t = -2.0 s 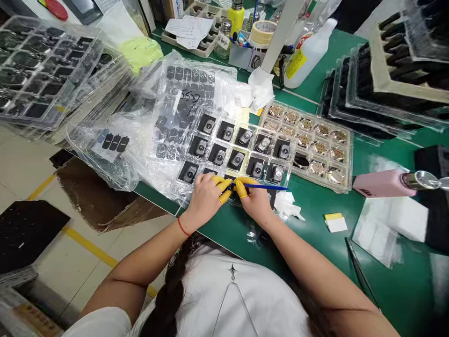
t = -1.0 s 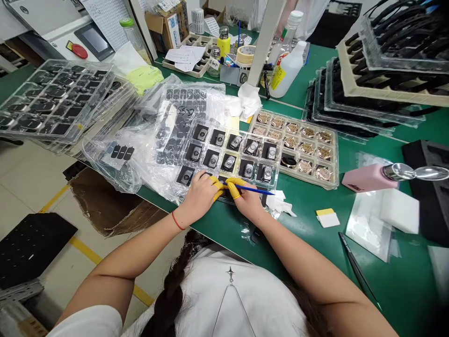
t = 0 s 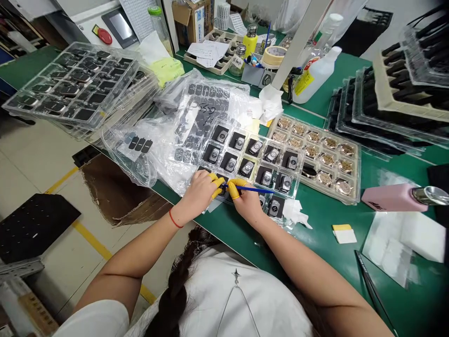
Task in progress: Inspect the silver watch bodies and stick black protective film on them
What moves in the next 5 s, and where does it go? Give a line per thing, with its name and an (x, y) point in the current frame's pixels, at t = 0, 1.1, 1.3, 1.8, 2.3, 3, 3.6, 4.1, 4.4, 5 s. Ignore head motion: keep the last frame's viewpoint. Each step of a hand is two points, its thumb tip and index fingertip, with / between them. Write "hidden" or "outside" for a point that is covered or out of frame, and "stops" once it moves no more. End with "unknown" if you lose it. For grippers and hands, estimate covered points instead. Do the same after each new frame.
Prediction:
thin blue stick tool: (249, 188) (255, 185) (255, 188) (227, 179) (224, 177) (265, 173) (333, 189) (323, 190) stops
left hand: (219, 189)/(219, 187) (218, 197)/(220, 195) (211, 183)/(212, 183) (201, 186)/(203, 179) (201, 185)/(201, 181) (196, 184)/(197, 184) (281, 235)/(277, 226) (285, 187)/(287, 179) stops
right hand: (229, 184)/(224, 187) (231, 181)/(226, 185) (231, 181)/(225, 182) (208, 176)/(204, 180) (204, 177)/(202, 179) (235, 163)/(230, 167) (305, 178)/(296, 181) (304, 179)/(291, 178) (306, 180)/(292, 180) (302, 178)/(291, 180)

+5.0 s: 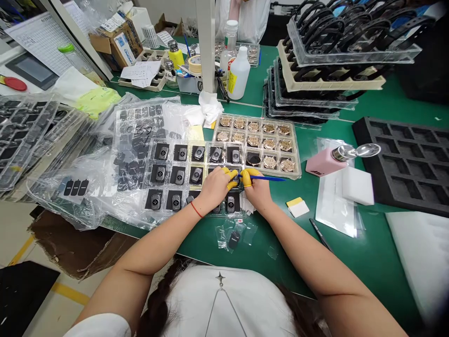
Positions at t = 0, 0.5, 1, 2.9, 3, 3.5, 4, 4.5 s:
thin blue stick tool: (262, 178) (264, 176) (260, 174) (264, 178) (272, 179) (265, 184) (251, 176) (239, 178)
left hand: (234, 183)/(235, 176) (235, 183)/(236, 173) (234, 183)/(233, 177) (233, 182)/(233, 175) (233, 181)/(234, 178) (234, 182)/(231, 181) (214, 176)/(215, 171) (216, 183)/(217, 175)
right hand: (241, 172)/(238, 175) (244, 171)/(239, 176) (239, 172)/(237, 177) (244, 172)/(238, 177) (251, 172)/(241, 179) (245, 175)/(240, 174) (229, 173)/(226, 176) (220, 174)/(218, 177)

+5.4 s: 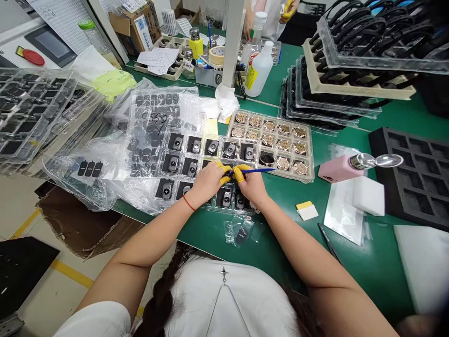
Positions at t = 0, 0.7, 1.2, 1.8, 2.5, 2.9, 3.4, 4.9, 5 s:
thin blue stick tool: (253, 170) (257, 168) (253, 175) (230, 164) (231, 162) (234, 161) (239, 160) (211, 166) (211, 164)
left hand: (227, 179)/(229, 170) (224, 181)/(226, 179) (228, 175)/(225, 177) (207, 174)/(208, 167) (206, 174)/(207, 169) (206, 173)/(208, 168) (205, 174)/(206, 175) (190, 174)/(194, 171) (191, 174)/(194, 170)
right hand: (233, 169)/(229, 173) (239, 165)/(234, 173) (235, 170)/(230, 170) (212, 163)/(209, 168) (214, 164)/(210, 167) (215, 161)/(216, 173) (218, 158)/(220, 172) (195, 166)/(194, 171) (196, 166)/(195, 171)

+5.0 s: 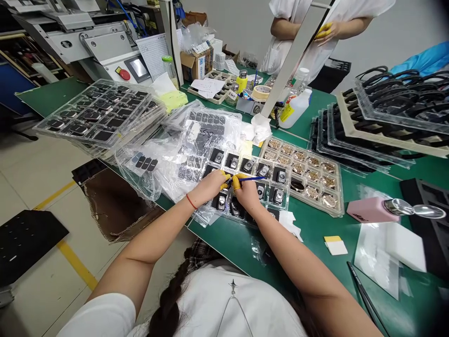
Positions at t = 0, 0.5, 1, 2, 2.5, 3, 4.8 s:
thin blue stick tool: (248, 179) (259, 175) (250, 177) (232, 173) (233, 169) (232, 168) (235, 154)
left hand: (226, 184)/(229, 182) (226, 184)/(230, 180) (225, 182)/(227, 187) (211, 178)/(213, 174) (209, 177)/(212, 176) (210, 177)/(210, 178) (218, 161)/(219, 159)
right hand: (233, 178)/(230, 182) (242, 172)/(236, 182) (236, 176)/(232, 181) (217, 171)/(213, 173) (217, 168)/(215, 178) (216, 169)/(215, 177) (224, 153)/(222, 159)

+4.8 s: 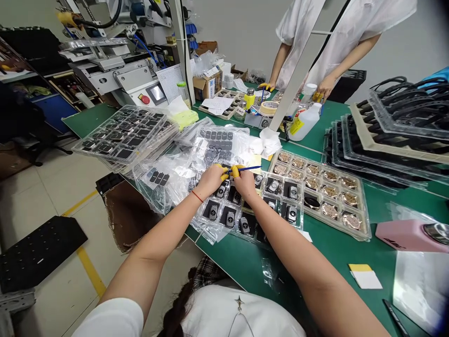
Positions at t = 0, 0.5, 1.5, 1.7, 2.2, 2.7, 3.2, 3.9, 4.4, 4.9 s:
thin blue stick tool: (243, 168) (244, 168) (249, 164) (258, 164) (268, 171) (256, 174) (254, 177) (264, 172) (288, 174) (275, 180)
left hand: (226, 175)/(228, 173) (226, 176)/(227, 176) (226, 177)/(223, 177) (224, 179)/(220, 183) (218, 187)/(220, 187) (221, 186)/(219, 187) (235, 188)/(238, 183) (238, 189)/(236, 189) (239, 187)/(239, 188) (249, 187)/(252, 183)
right hand: (232, 168)/(230, 173) (233, 168)/(231, 177) (234, 162)/(230, 168) (245, 158)/(238, 165) (253, 167)/(245, 173) (245, 176)/(243, 184) (245, 177)/(243, 184) (248, 171)/(242, 180) (270, 172)/(262, 180) (261, 179)/(258, 187)

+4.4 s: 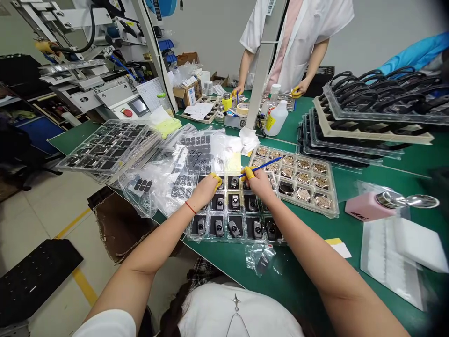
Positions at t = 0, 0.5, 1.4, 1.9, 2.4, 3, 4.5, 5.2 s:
thin blue stick tool: (260, 167) (252, 173) (260, 170) (278, 173) (268, 177) (266, 175) (278, 175) (290, 180)
left hand: (220, 184)/(221, 185) (229, 183)/(232, 179) (233, 185)/(235, 181) (234, 182)/(232, 181) (249, 187)/(246, 184) (248, 187)/(245, 185) (248, 187)/(248, 185) (251, 185)/(248, 183)
right hand: (244, 166)/(239, 175) (240, 175)/(239, 182) (240, 172)/(241, 177) (261, 171)/(256, 181) (256, 177)/(252, 182) (255, 179)/(254, 187) (260, 176)/(254, 182) (277, 177)/(271, 184)

